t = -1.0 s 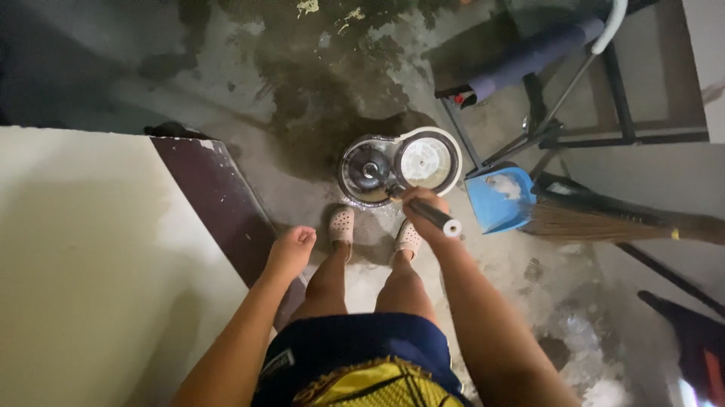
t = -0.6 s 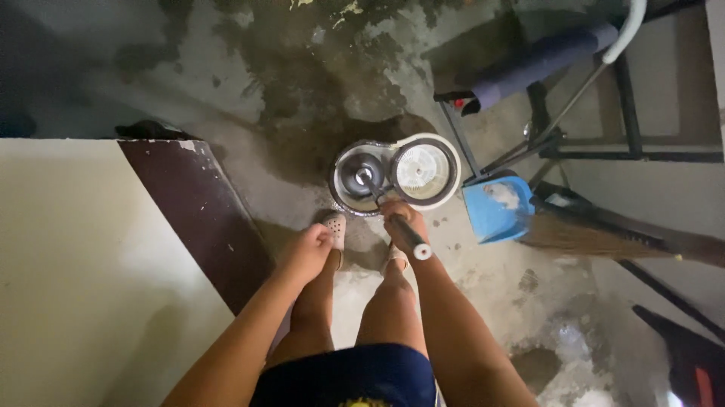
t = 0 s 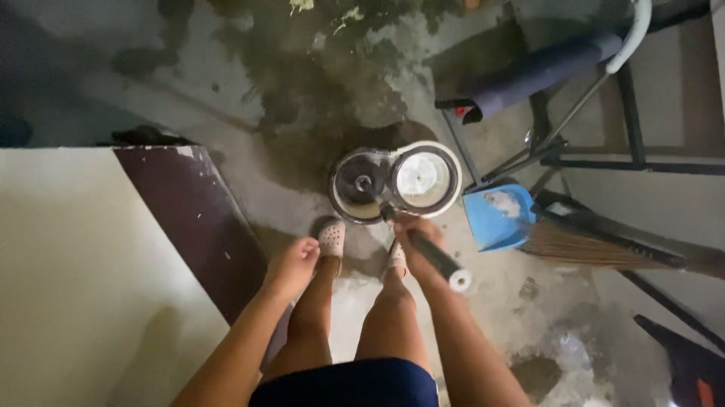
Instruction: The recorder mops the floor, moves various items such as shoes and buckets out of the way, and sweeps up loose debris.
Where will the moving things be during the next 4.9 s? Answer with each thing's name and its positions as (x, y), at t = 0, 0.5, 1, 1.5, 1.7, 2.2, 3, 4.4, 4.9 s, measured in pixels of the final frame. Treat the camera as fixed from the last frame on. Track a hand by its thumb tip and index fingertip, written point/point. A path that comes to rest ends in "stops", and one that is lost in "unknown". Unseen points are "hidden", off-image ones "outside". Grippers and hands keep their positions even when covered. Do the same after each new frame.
spin mop with metal handle and round dark head: (389, 211) (365, 202) (393, 206) (460, 283) (566, 383) outside (613, 305) (543, 203) (523, 188)
left hand: (317, 247)/(315, 243) (323, 246)/(321, 242) (310, 270)/(306, 266) (318, 280)/(314, 271) (305, 283)/(301, 275) (315, 276)/(312, 266) (358, 270)/(354, 261) (400, 239)/(397, 231) (414, 245)/(408, 238)
right hand: (400, 221)/(405, 221) (357, 224)/(359, 224) (424, 217)/(421, 215) (544, 303)/(536, 309) outside outside (678, 327)/(670, 338) (549, 213)/(550, 210) (528, 197)/(529, 192)

